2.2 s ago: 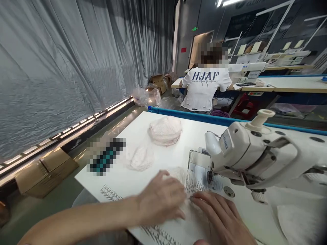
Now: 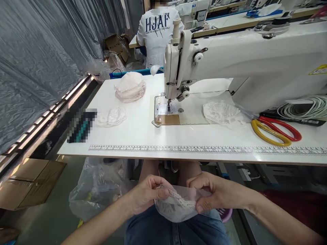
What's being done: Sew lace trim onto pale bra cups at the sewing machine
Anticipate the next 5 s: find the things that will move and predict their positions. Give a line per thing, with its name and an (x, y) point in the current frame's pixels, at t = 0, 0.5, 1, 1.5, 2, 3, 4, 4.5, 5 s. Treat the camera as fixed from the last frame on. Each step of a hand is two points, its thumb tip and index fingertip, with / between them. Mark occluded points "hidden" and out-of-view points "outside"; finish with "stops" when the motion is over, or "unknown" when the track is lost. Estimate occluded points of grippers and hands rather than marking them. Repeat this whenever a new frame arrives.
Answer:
pale lace-trimmed bra cup: (177, 203) (176, 194) (174, 182) (182, 205) (182, 196) (182, 193) (173, 193) (175, 194) (174, 191)
left hand: (170, 193)/(174, 195) (174, 193)/(172, 197) (178, 186)/(178, 173) (181, 216)/(180, 186) (175, 210)/(178, 198) (177, 210)/(175, 205) (165, 211)/(165, 215) (187, 191)/(186, 183) (173, 178)/(169, 182)
right hand: (198, 214)/(197, 211) (183, 189)/(184, 191) (168, 195)/(172, 174) (182, 200)/(179, 199) (188, 192)/(183, 198) (189, 187)/(188, 192) (184, 188)/(182, 191) (192, 182)/(185, 193) (182, 186)/(183, 192)

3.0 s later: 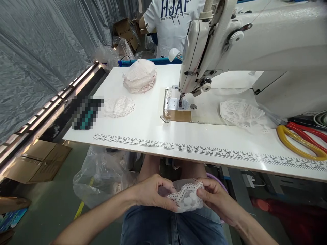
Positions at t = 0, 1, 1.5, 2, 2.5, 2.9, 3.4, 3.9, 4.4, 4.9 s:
pale lace-trimmed bra cup: (187, 195) (179, 194) (180, 196) (179, 192) (183, 194) (193, 200) (211, 188) (216, 198) (214, 194) (209, 198)
left hand: (181, 213)/(178, 206) (170, 213)/(168, 216) (195, 195)/(193, 185) (180, 179)/(174, 181) (188, 185)/(185, 187) (204, 191)/(192, 187) (216, 186)/(201, 185) (237, 201)/(214, 195) (222, 193)/(204, 190) (219, 201)/(206, 196)
right hand: (197, 190)/(194, 194) (191, 191)/(188, 193) (203, 187)/(194, 197) (189, 188)/(188, 194) (204, 188)/(201, 180) (204, 186)/(203, 193) (248, 206)/(242, 214) (233, 202)/(223, 203) (258, 204)/(253, 215) (223, 215)/(221, 217)

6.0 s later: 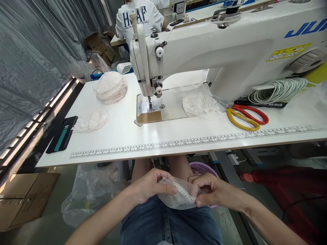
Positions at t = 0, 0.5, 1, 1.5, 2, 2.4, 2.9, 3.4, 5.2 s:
pale lace-trimmed bra cup: (178, 194) (174, 191) (175, 195) (187, 202) (159, 165) (138, 136) (146, 128) (142, 115) (139, 110)
left hand: (181, 192)/(178, 189) (179, 189)/(176, 187) (179, 194)/(175, 190) (191, 199)/(186, 191) (170, 156)/(167, 153) (144, 112)/(145, 116) (146, 117)/(151, 117) (142, 109)/(144, 110) (146, 93)/(147, 94)
right hand: (196, 207)/(194, 205) (185, 194)/(184, 196) (181, 197)/(183, 199) (196, 167)/(188, 152) (178, 151)/(169, 157) (159, 123)/(153, 129) (155, 115)/(151, 119) (157, 108)/(151, 107) (155, 109)/(152, 110)

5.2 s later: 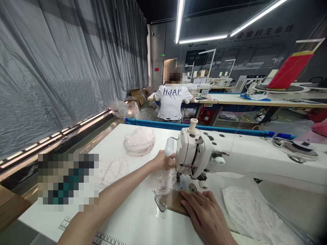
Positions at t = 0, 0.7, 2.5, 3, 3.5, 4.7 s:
pale lace-trimmed bra cup: (162, 181) outside outside outside outside (291, 244)
pale lace-trimmed bra cup: (254, 214) (254, 214) (230, 204) (211, 241) outside (172, 240)
left hand: (174, 161)/(175, 163) outside (223, 220)/(231, 214) (177, 239)/(194, 236) (163, 244)/(170, 236) (167, 200)/(172, 199)
right hand: (187, 197)/(180, 192) outside unknown

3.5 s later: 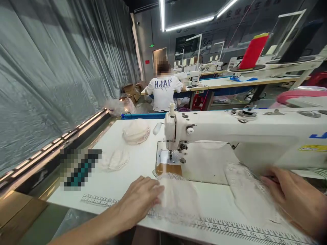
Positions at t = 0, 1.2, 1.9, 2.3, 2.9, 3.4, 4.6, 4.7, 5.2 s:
pale lace-trimmed bra cup: (251, 195) (244, 181) stops
pale lace-trimmed bra cup: (175, 199) (168, 197) (169, 195) (172, 191) (171, 169) (171, 164) (172, 159) stops
left hand: (159, 197)/(164, 192) (162, 172)/(166, 171) (161, 168)/(164, 164) (165, 182)/(164, 182) (168, 160)/(165, 163) (170, 166)/(169, 166) (167, 161)/(171, 164) (167, 162)/(171, 165) (169, 164)/(170, 169)
right hand: (262, 178)/(261, 176) (177, 173)/(179, 181) (179, 171)/(178, 175) (181, 167)/(178, 165) (177, 160)/(176, 158) (174, 173)/(172, 165) (182, 165)/(176, 167) (181, 166)/(175, 169) (181, 169)/(176, 176)

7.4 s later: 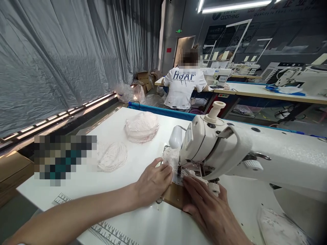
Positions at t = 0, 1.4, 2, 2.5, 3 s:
pale lace-trimmed bra cup: (173, 163) (133, 201) (140, 207) stops
left hand: (169, 176)/(171, 178) (155, 205)/(179, 211) (163, 186)/(169, 180) (165, 187)/(170, 180) (168, 191)/(170, 180)
right hand: (184, 201)/(184, 181) (179, 234)/(165, 222) (184, 221)/(174, 214) (184, 222)/(174, 219) (185, 225)/(174, 222)

